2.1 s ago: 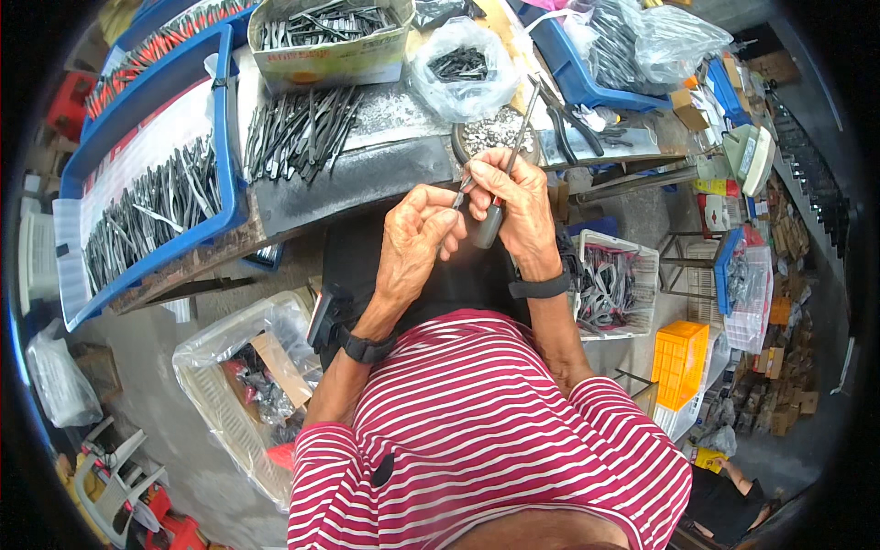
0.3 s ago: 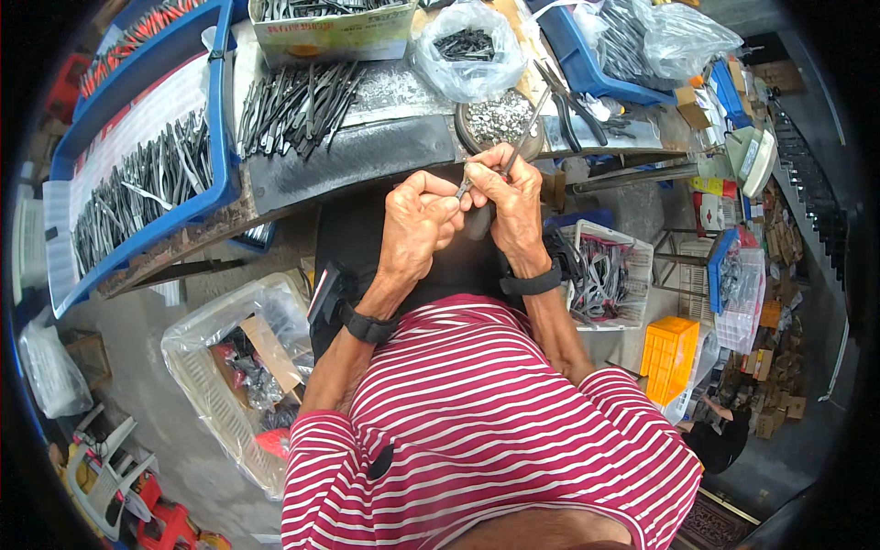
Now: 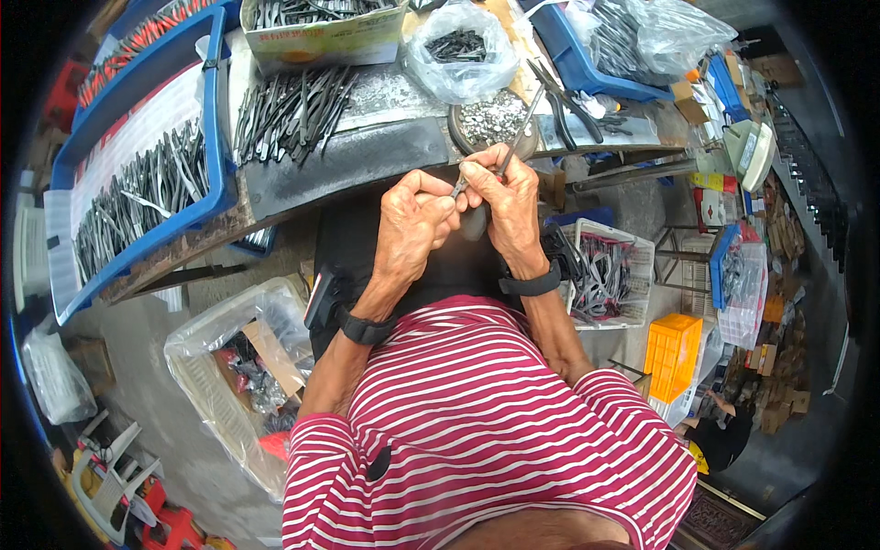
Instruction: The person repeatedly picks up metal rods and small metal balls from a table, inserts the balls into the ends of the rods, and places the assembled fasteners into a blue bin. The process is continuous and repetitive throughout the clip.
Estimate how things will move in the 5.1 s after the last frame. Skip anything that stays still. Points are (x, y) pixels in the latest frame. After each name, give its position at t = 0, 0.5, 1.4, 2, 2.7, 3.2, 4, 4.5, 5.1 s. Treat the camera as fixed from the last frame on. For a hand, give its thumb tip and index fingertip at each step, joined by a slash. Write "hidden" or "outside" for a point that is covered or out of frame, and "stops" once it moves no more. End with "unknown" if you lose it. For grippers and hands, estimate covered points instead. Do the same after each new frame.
metal file with dark handle: (503, 166) (543, 169) (509, 166) (509, 139) (542, 139) (534, 141) (513, 142) (506, 145) (510, 151)
thin dark metal rod: (454, 192) (453, 186) (448, 184) (456, 183) (462, 166) (456, 159) (451, 152) (450, 154) (451, 160)
left hand: (451, 199)/(449, 194) (447, 198)/(448, 190) (445, 194)/(446, 187) (452, 193)/(454, 184) (462, 171)/(461, 163) (457, 163)/(456, 155) (452, 156)/(450, 151) (452, 163)/(445, 153) (454, 167)/(449, 161)
right hand: (465, 166)/(465, 167) (515, 159)/(511, 151) (493, 170)/(505, 151) (496, 161)/(503, 159) (509, 137)/(508, 135) (492, 140)/(490, 140) (468, 146)/(467, 140) (464, 147)/(466, 140) (465, 156)/(472, 151)

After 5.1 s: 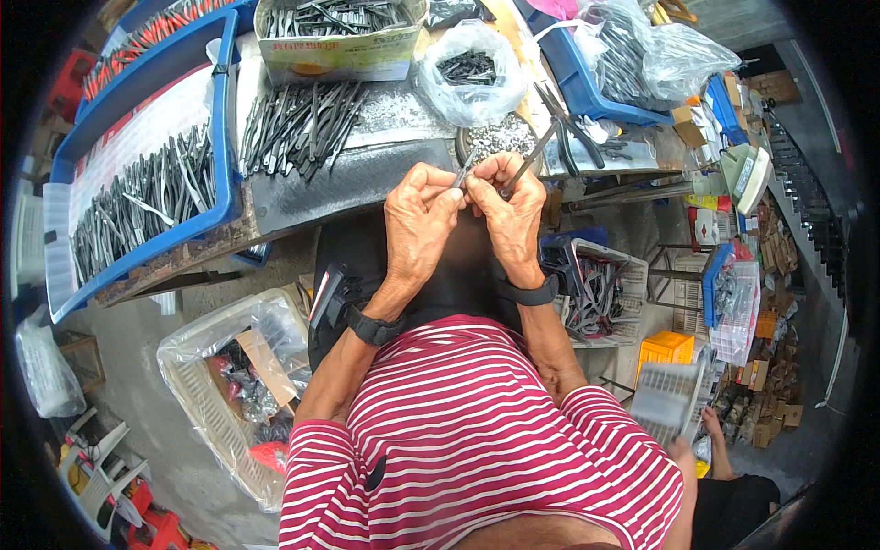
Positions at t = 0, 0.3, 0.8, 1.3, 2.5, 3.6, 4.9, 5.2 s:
metal file with dark handle: (516, 176) (517, 177) (507, 192) (515, 159) (507, 170) (501, 177) (492, 192) (494, 191)
left hand: (461, 190)/(456, 183) (453, 190)/(454, 185) (454, 190)/(458, 188) (456, 191)/(457, 188) (454, 200)/(455, 197) (442, 191)/(445, 176) (449, 205)/(456, 198) (445, 199)/(459, 183)
right hand: (471, 179)/(479, 175) (472, 176)/(477, 166) (470, 201)/(482, 151) (486, 153)/(471, 160) (480, 156)/(476, 182) (469, 179)/(457, 179) (481, 186)/(465, 182) (479, 185)/(467, 186)

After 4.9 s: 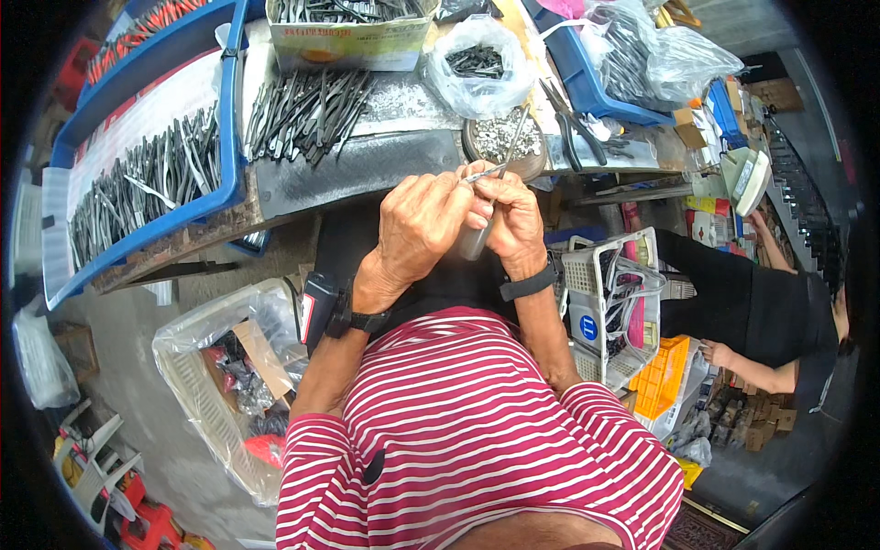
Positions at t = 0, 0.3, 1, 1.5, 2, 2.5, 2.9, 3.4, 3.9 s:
metal file with dark handle: (498, 183) (500, 182) (516, 159) (585, 102) (599, 86) (662, 112) (580, 119) (577, 167) (563, 173)
thin dark metal rod: (470, 179) (476, 174) (439, 159) (431, 142) (435, 147) (437, 148) (437, 143) (451, 156) (462, 176)
left hand: (455, 194)/(462, 188) (451, 189)/(466, 173) (436, 167)/(439, 155) (434, 151)/(431, 139) (436, 155)/(430, 145) (438, 157)/(434, 146) (438, 152)/(435, 138) (453, 165)/(447, 151) (462, 183)/(460, 172)
right hand: (487, 177)/(471, 173) (485, 176)/(473, 177) (485, 154)/(473, 149) (562, 96)/(550, 75) (564, 80)/(550, 50) (640, 97)/(639, 71) (547, 109)/(540, 99) (552, 167)/(550, 149) (541, 175)/(545, 159)

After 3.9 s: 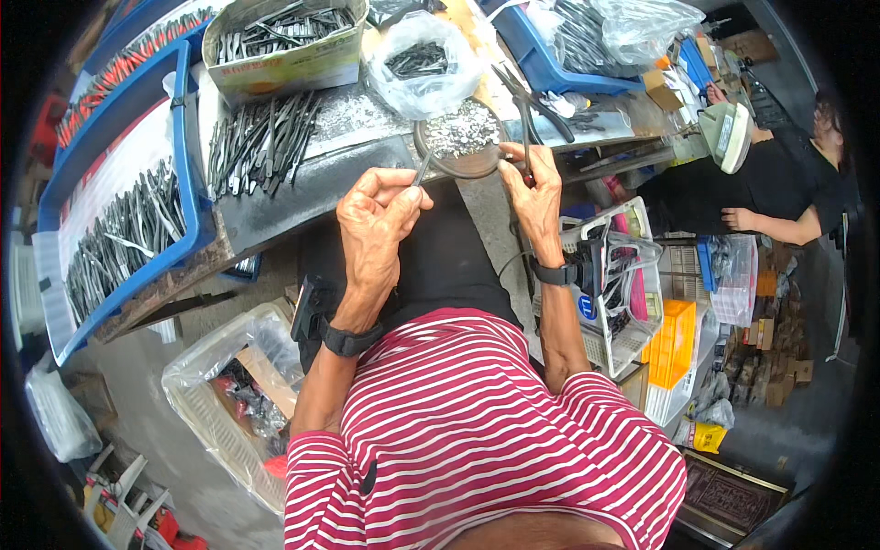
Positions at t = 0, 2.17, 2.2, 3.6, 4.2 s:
metal file with dark handle: (528, 158) (514, 157) (510, 159) (475, 143) (457, 140)
thin dark metal rod: (417, 180) (424, 183) (424, 185) (410, 174) (391, 166)
left hand: (417, 188)/(415, 177) (419, 192)/(420, 179) (420, 192)/(420, 179) (407, 186)/(412, 174) (387, 183)/(388, 170)
right hand: (505, 164)/(507, 146) (460, 177)/(462, 173) (453, 181)/(455, 175) (419, 171)/(431, 139) (400, 164)/(407, 134)

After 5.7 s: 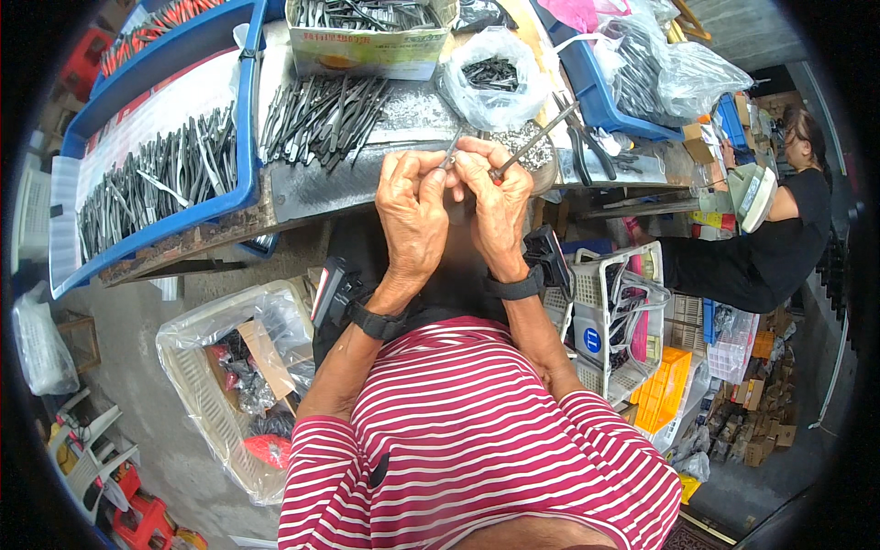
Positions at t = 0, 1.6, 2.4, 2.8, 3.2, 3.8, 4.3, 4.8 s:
metal file with dark handle: (514, 157) (523, 160) (500, 155) (503, 160) (497, 162) (481, 158) (513, 120) (498, 67)
thin dark metal rod: (445, 162) (461, 168) (456, 168) (455, 166) (457, 164) (454, 170) (419, 111) (411, 116)
left hand: (441, 171)/(447, 169) (453, 177)/(456, 163) (452, 176)/(454, 162) (450, 178)/(452, 166) (451, 177)/(454, 166) (444, 179)/(449, 167) (405, 125)/(411, 113) (402, 131)/(407, 114)
right hand: (463, 156)/(459, 144) (471, 156)/(468, 139) (468, 158)/(460, 170) (465, 163)/(465, 170) (462, 162)/(458, 174) (459, 153)/(458, 172) (489, 133)/(480, 139) (508, 88)/(503, 80)

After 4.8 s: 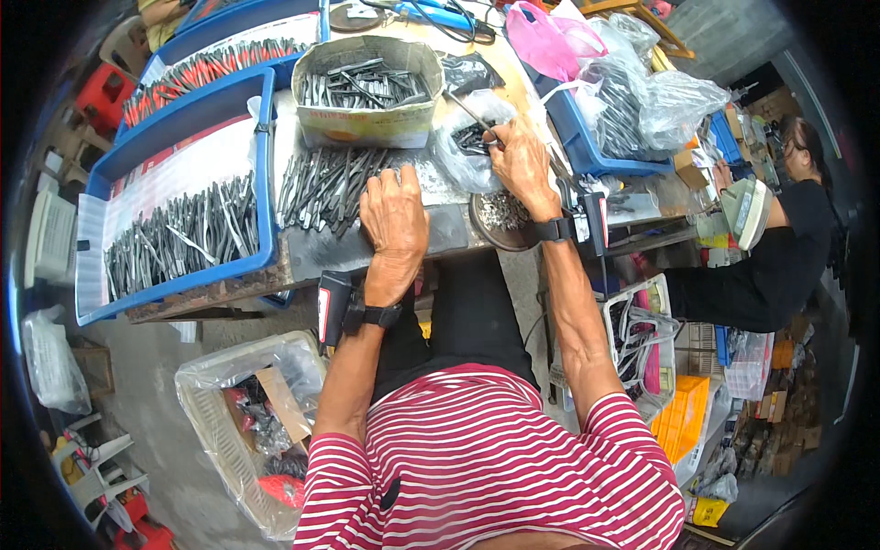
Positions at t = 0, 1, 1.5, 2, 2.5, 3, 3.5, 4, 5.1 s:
metal file with dark handle: (487, 128) (495, 124) (534, 159) (496, 195) (487, 194) (492, 198) (512, 225) (521, 240) (526, 240)
thin dark metal rod: hidden hidden (358, 53) (453, 209) (444, 207) (450, 214) (452, 250) (471, 263) (476, 269)
left hand: (404, 196)/(406, 180) (371, 83)/(369, 86) (364, 75)/(357, 49) (452, 214)/(456, 199) (438, 208)/(438, 188) (444, 206)/(447, 197) (451, 237)/(454, 217) (469, 271)/(471, 259) (476, 276)/(480, 268)
right hand: (497, 147)/(493, 139) (498, 145)/(501, 142) (503, 159)/(496, 146) (466, 200)/(466, 194) (458, 197)/(458, 189) (463, 198)/(462, 194) (488, 218)/(483, 215) (495, 235)/(488, 232) (491, 240)/(488, 239)

